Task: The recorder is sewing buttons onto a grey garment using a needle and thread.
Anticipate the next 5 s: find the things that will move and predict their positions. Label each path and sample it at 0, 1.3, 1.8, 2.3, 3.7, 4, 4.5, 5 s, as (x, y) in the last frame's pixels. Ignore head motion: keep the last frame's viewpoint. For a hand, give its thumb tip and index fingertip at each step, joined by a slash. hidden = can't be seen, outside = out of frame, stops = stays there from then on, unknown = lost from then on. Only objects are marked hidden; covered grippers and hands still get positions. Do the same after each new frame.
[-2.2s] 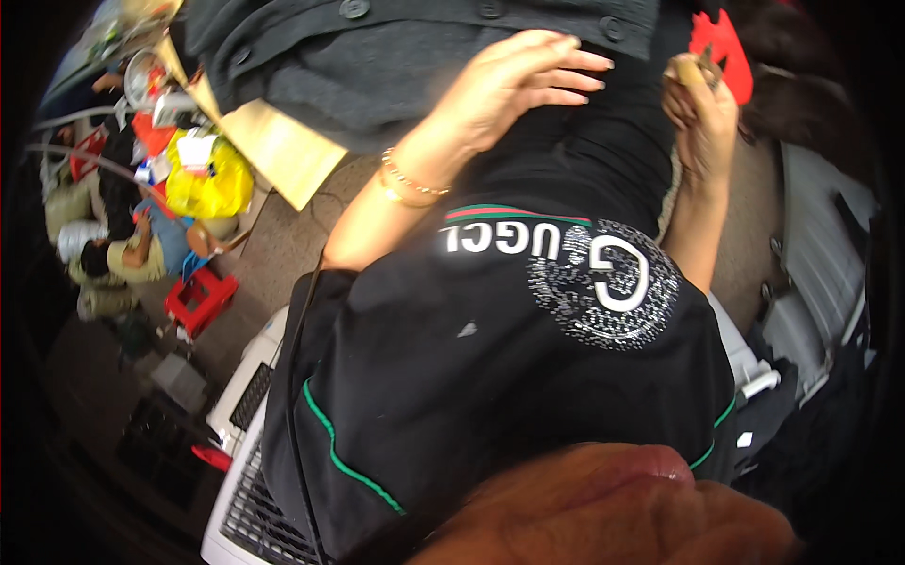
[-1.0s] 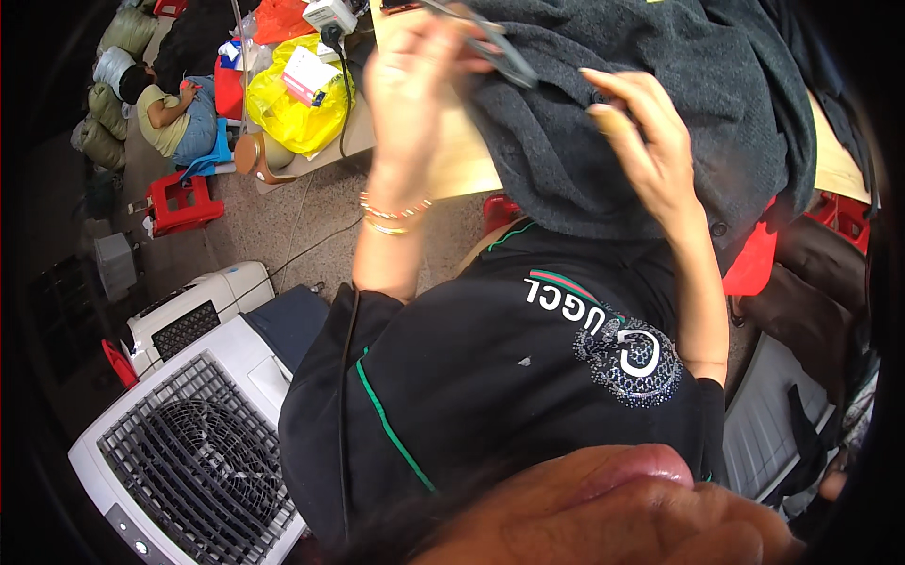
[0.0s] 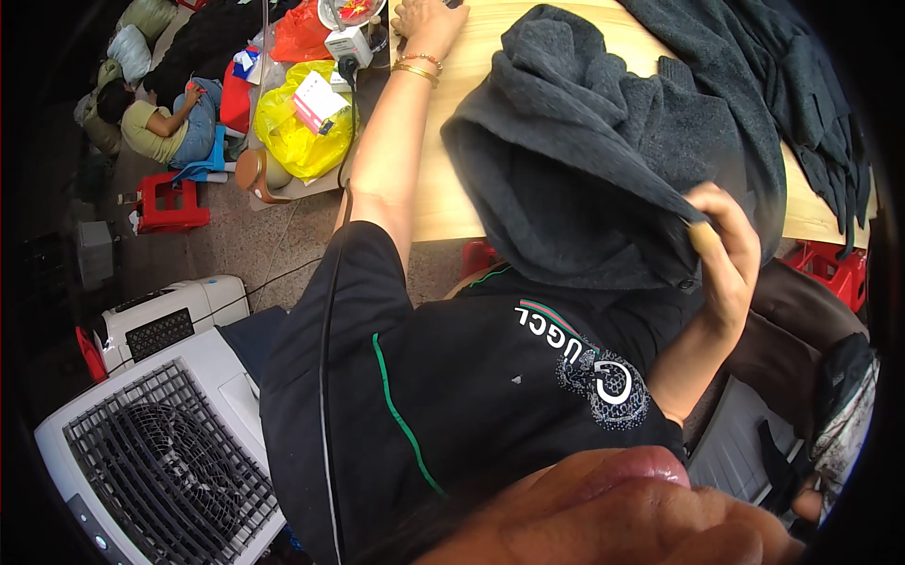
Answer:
dark grey buttoned cardigan: (601, 169) (733, 265) (721, 315) (716, 299) (624, 202) (675, 261) (650, 252) (663, 264)
left hand: outside (592, 275)/(612, 237) (635, 170)/(666, 168) (724, 132)/(703, 120) outside (658, 161)/(642, 101) (532, 111)/(552, 85) (651, 152)/(650, 115)
right hand: (693, 231)/(681, 209) (781, 324)/(761, 264) (805, 512)/(811, 500) (811, 416)/(821, 398) (780, 395)/(785, 381) (780, 414)/(785, 397) (782, 397)/(786, 382) (781, 397)/(784, 382)

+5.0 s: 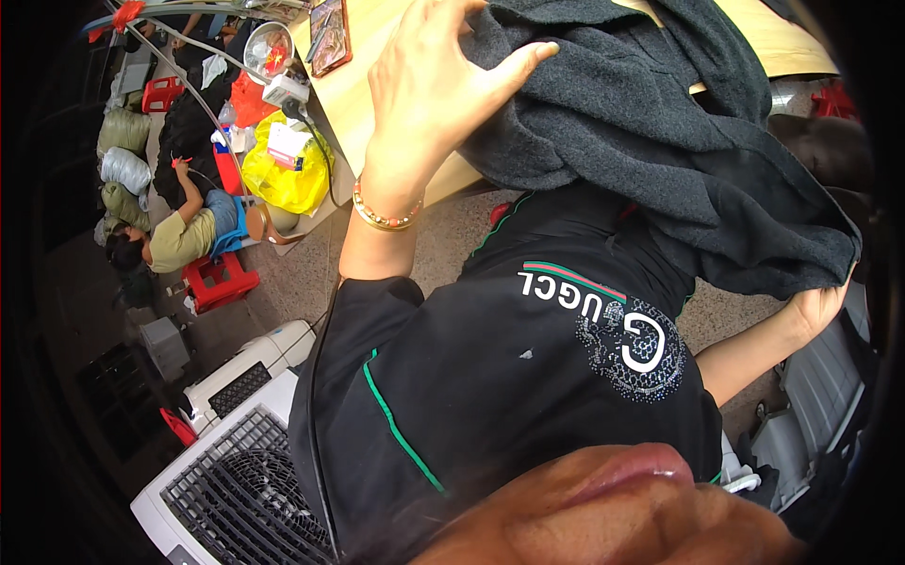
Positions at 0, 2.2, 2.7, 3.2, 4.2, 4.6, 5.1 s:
dark grey buttoned cardigan: (651, 148) (735, 153) (624, 187) (671, 214) (696, 200) (688, 210) (685, 212)

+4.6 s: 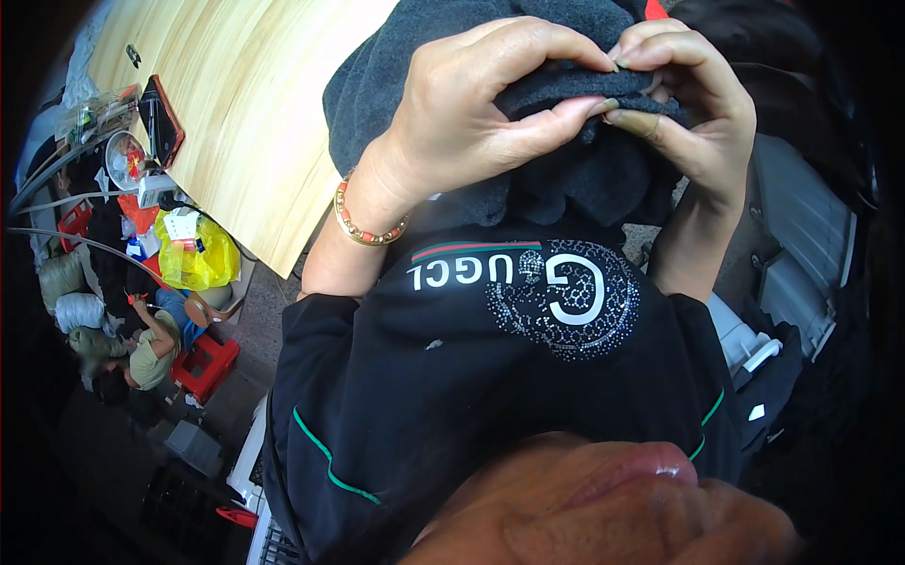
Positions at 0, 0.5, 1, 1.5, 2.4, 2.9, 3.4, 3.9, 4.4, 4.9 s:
dark grey buttoned cardigan: (544, 127) (542, 131) (536, 125) (536, 127) (528, 103) (526, 142) (498, 139) (504, 110) (520, 135) (523, 142)
left hand: (581, 100)/(593, 60) (576, 108)/(597, 85) (578, 95)/(592, 68) (518, 79)/(522, 45) (448, 134)/(441, 116) outside (530, 73)/(539, 38) (555, 113)/(553, 23) (530, 94)/(518, 29) (525, 109)/(527, 60)
right hand: (617, 121)/(624, 55) (621, 115)/(628, 66) (621, 98)/(632, 68) (646, 158)/(649, 101) (766, 130)/(777, 107) (849, 258)/(863, 236) (588, 89)/(591, 80) (583, 83)/(569, 47) (585, 88)/(577, 24) (573, 113)/(582, 69)

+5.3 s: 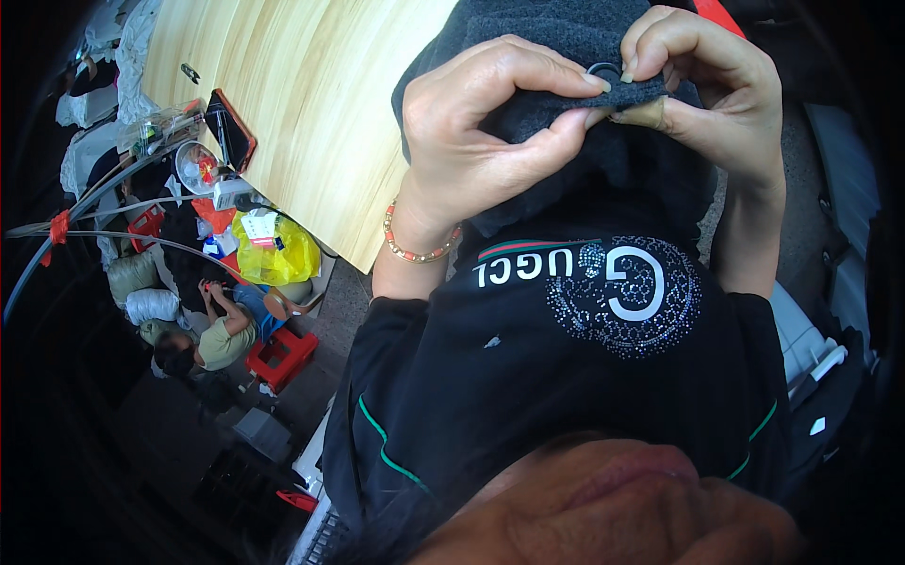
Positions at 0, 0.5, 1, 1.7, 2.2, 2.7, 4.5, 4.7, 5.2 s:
dark grey buttoned cardigan: (580, 141) (586, 139) (587, 124) (586, 112) (569, 116) (579, 102) (532, 134) (530, 134) (534, 128)
left hand: (579, 114)/(580, 83) (572, 94)/(582, 76) (577, 70)/(574, 57) (521, 93)/(500, 53) (469, 76)/(476, 59) (523, 160)/(508, 138) (577, 119)/(583, 84) (570, 121)/(579, 90) (570, 133)/(562, 88)
right hand: (635, 106)/(638, 75) (627, 84)/(625, 56) (631, 75)/(613, 42) (693, 120)/(691, 99) (699, 152)/(691, 122) unknown

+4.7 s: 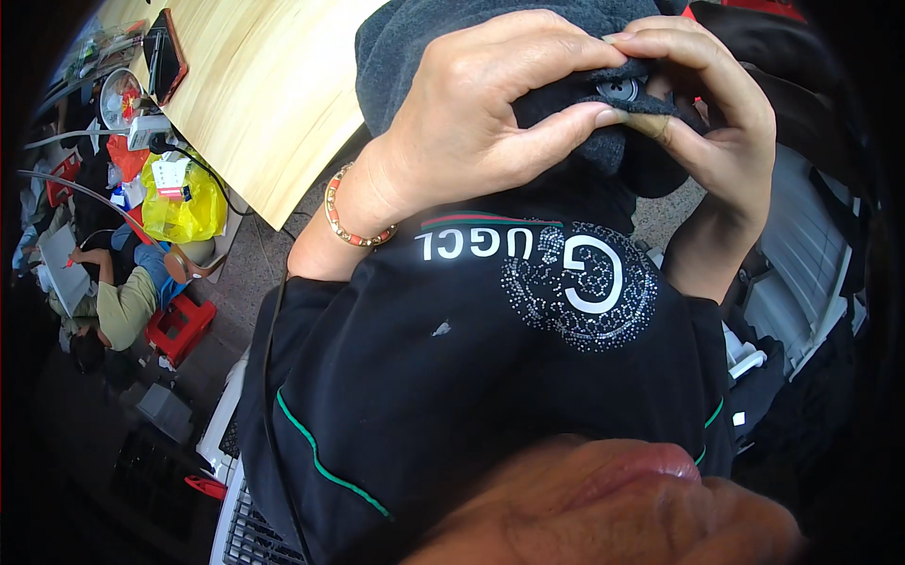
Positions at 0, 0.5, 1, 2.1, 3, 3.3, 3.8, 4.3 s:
dark grey buttoned cardigan: (544, 99) (549, 94) (554, 95) (531, 96) (540, 104) (572, 114) (546, 120) (541, 121)
left hand: (593, 98)/(632, 72) (582, 109)/(601, 65) (582, 99)/(605, 84) (462, 176)/(458, 156) (435, 161)/(439, 141) (579, 115)/(582, 94) (611, 150)/(621, 129) (614, 150)/(628, 117)
right hand: (633, 106)/(625, 39) (638, 107)/(652, 67) (641, 105)/(648, 71) (697, 148)/(699, 138) (675, 195)/(670, 168) (743, 177)/(751, 168) (631, 196)/(640, 178) (635, 173)/(646, 153)

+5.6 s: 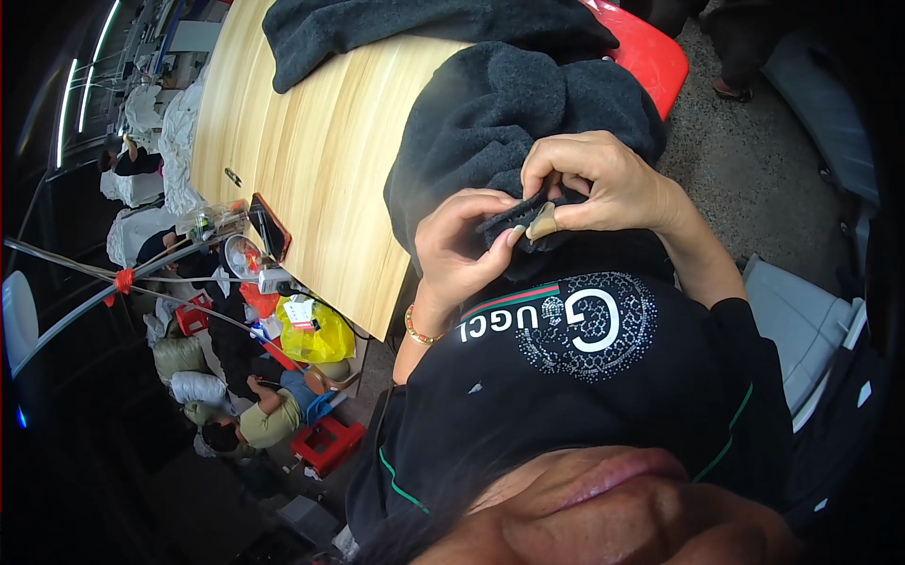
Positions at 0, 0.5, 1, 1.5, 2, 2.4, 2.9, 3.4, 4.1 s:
dark grey buttoned cardigan: (509, 134) (489, 160) (539, 176) (531, 187) (758, 199) hidden hidden hidden hidden
dark grey buttoned cardigan: (410, 21) (410, 21) (410, 21) (410, 21) (410, 21) (410, 21) (410, 21) (367, 44) (332, 135)
left hand: (514, 230)/(507, 203) (518, 210)/(507, 190) (467, 204)/(455, 188) (410, 152)/(407, 137) (407, 85)/(401, 55) (540, 38)/(532, 11) (405, 73)/(382, 41) (393, 65)/(398, 47) (419, 51)/(384, 13)
right hand: (548, 220)/(534, 190) (549, 196)/(546, 181) (604, 76)/(587, 62) (519, 180)/(535, 169) unknown

